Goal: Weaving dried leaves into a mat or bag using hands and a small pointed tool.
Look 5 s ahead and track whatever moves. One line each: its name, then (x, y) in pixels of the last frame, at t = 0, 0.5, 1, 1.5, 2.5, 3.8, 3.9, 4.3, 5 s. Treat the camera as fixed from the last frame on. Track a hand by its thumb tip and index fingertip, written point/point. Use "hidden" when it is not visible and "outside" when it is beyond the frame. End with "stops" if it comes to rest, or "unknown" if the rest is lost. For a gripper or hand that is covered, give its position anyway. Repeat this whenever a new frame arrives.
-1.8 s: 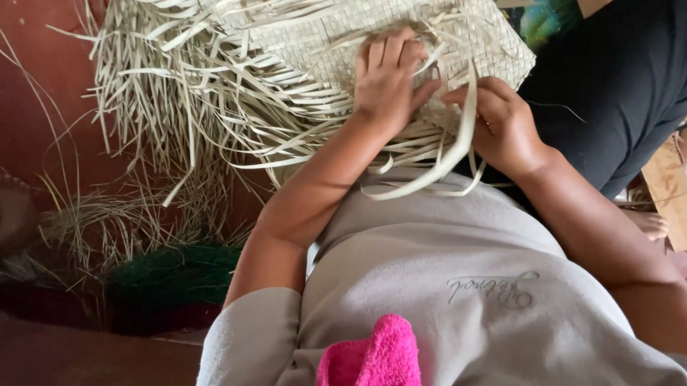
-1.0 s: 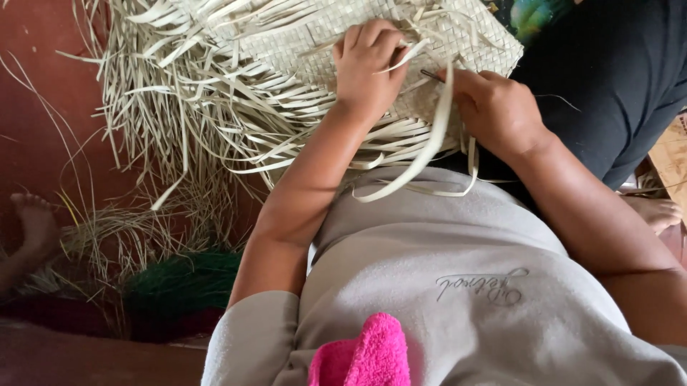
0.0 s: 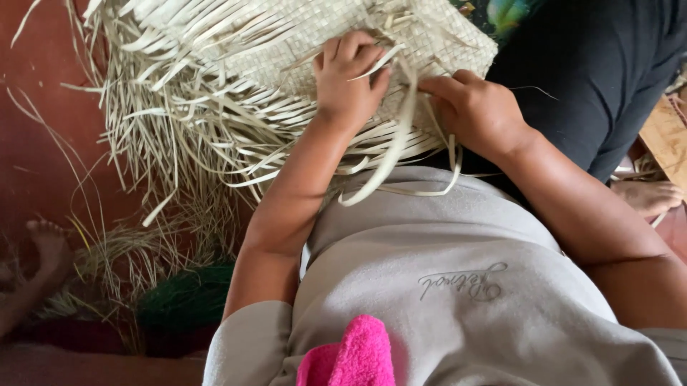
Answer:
woven dried-leaf mat: (311, 56) (313, 54) (303, 62) (298, 68) (298, 67) (308, 65) (309, 66) (304, 66) (303, 69)
small pointed metal tool: (402, 70) (396, 65) (390, 60) (377, 44) (385, 42) hidden hidden hidden (477, 37)
long dried leaf strip: (397, 142) (381, 137) (377, 119) (446, 126) (448, 117) (469, 120) (470, 120) (445, 142) (384, 137)
left hand: (384, 69)/(380, 58) (387, 72)/(381, 54) (390, 84)/(384, 62) (388, 90)/(386, 71) (386, 87)/(384, 63) (388, 85)/(391, 57) (387, 87)/(388, 64) (382, 88)/(380, 60) (368, 75)/(372, 60)
right hand: (441, 100)/(427, 86) (436, 122)/(416, 114) (401, 51)/(385, 41) (407, 52)/(394, 50) (407, 57)/(409, 47) (411, 48)/(412, 36) (410, 45)/(414, 33) (463, 69)/(443, 66) (462, 58)/(468, 15)

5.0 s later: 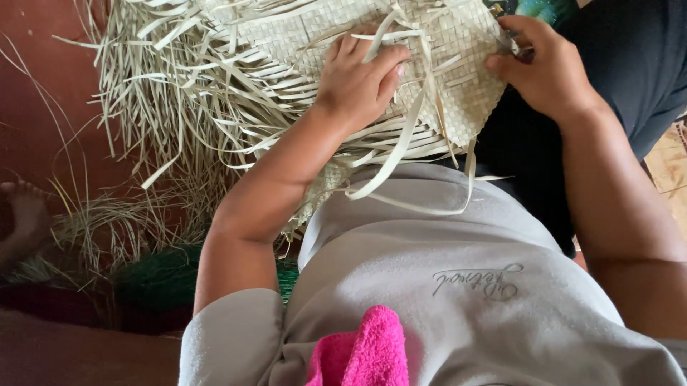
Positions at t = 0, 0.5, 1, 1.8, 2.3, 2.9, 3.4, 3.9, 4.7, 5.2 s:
woven dried-leaf mat: (333, 54) (340, 47) (331, 39) (329, 38) (327, 42) (327, 43) (335, 40) (331, 46) (334, 44) (339, 39)
small pointed metal tool: (513, 45) hidden hidden hidden hidden (436, 58) (438, 59) hidden hidden hidden
long dried leaf strip: (406, 134) (427, 138) (391, 134) (428, 135) (450, 128) (443, 132) (437, 133) (451, 134) (444, 127) (439, 126)
left hand: (398, 68)/(406, 54) (396, 67)/(407, 42) (394, 65)/(401, 39) (412, 55)/(408, 30) (406, 55)/(407, 30) (417, 60)/(406, 30) (423, 53)/(423, 39) (419, 52)/(418, 37) (419, 51)/(417, 32) (424, 54)/(415, 31)
right hand: (494, 64)/(507, 22) (487, 36)/(504, 18) (474, 68)/(477, 64) (497, 41)/(494, 25) (536, 54)/(517, 42) (466, 77)/(451, 67) (468, 86)/(450, 68) (452, 85)/(445, 55) (448, 75)/(447, 52) (444, 69)/(446, 52)

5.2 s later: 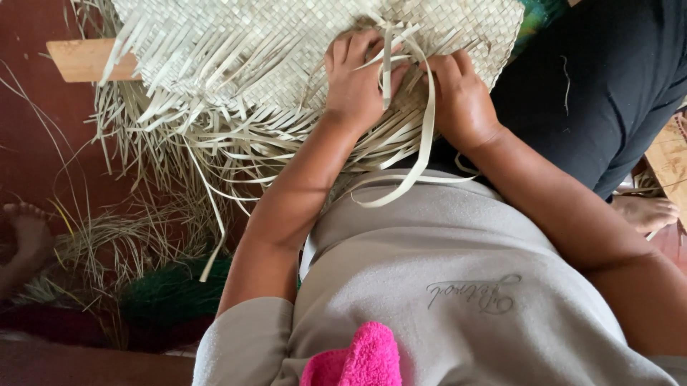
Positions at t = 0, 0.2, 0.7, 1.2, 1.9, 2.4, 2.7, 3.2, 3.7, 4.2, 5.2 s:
small pointed metal tool: hidden hidden (429, 98) (417, 72) (415, 72) (408, 63) stops
long dried leaf strip: (427, 137) (420, 137) (404, 141) (325, 14) (352, 55) (353, 17) (365, 14) (375, 31) (379, 14) (356, 13) (367, 22)
left hand: (406, 67)/(395, 45) (405, 65)/(394, 38) (426, 93)/(409, 91) outside (424, 145)/(443, 146) (379, 52)/(385, 25) (382, 53)/(386, 35) (382, 54)/(382, 51) (380, 54)/(382, 43) (381, 57)/(390, 51) (387, 53)/(386, 49)
right hand: (427, 82)/(427, 65) (426, 77)/(427, 66) (431, 94)/(423, 71) (425, 87)/(425, 48) (421, 94)/(418, 60) (430, 83)/(414, 63) (431, 81)/(414, 64) (429, 82)/(413, 66) (426, 79)/(412, 60) (429, 84)/(413, 63) (429, 80)/(417, 64)

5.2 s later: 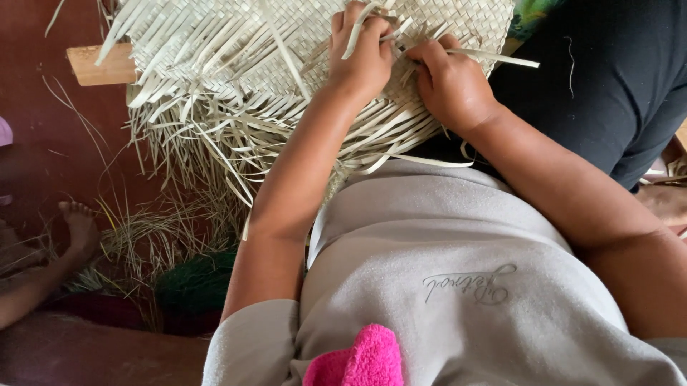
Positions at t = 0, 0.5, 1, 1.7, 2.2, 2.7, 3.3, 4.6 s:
small pointed metal tool: (406, 54) (412, 50) (421, 60) (423, 65) (413, 45) (412, 38) (407, 36) (405, 36)
long dried leaf strip: (365, 13) (344, 12) (355, 15) (376, 3) (380, 10) (384, 16) (383, 21) (367, 25)
left hand: (387, 43)/(386, 39) (392, 31)/(386, 35) (392, 36)/(387, 38) (389, 34)/(383, 38) (389, 32)/(386, 38) (378, 37)/(388, 15) (387, 39)/(395, 30) (389, 39)/(389, 19)
right hand: (429, 68)/(415, 53) (429, 67)/(419, 49) (436, 72)/(429, 60) (448, 86)/(441, 72) (446, 60)/(429, 47) (448, 36)/(430, 34) (445, 36)/(432, 31) (436, 42)/(434, 34)

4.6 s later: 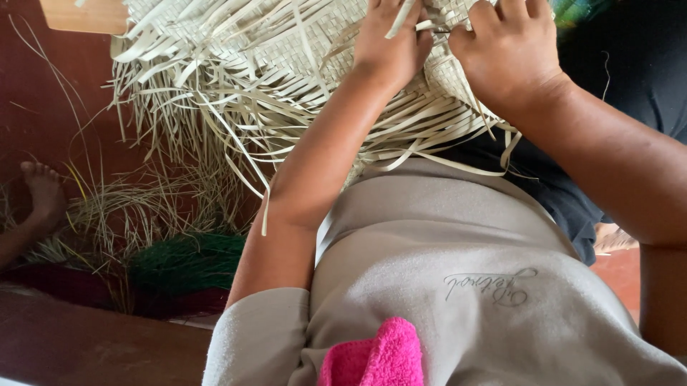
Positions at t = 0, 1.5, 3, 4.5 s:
woven dried-leaf mat: (338, 41) (350, 46) (346, 45) (352, 46)
small pointed metal tool: (442, 32) (490, 51) (445, 36) (451, 63)
long dried leaf strip: (401, 16) (383, 9) (391, 20) (374, 17)
left hand: (421, 33)/(425, 13) (396, 32)/(413, 15) (400, 79)/(412, 61) (436, 64)/(433, 39)
right hand: (474, 42)/(473, 34) (492, 78)/(493, 47) (469, 56)/(452, 31) (478, 85)/(464, 67)

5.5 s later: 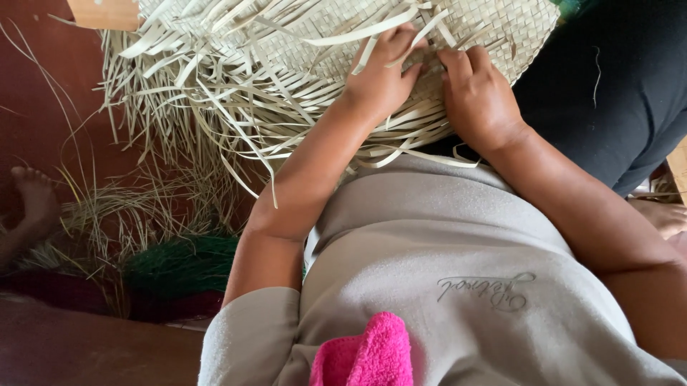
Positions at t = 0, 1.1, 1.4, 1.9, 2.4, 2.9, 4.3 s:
long dried leaf strip: (365, 32) (380, 15) (381, 12) (367, 21) (389, 38) (428, 28) (425, 33)
left hand: (418, 68)/(421, 46) (418, 39)/(414, 38) (418, 38)/(413, 32) (407, 40)/(415, 17) (414, 36)/(419, 27) (411, 27)/(411, 28) (407, 16)/(406, 13)

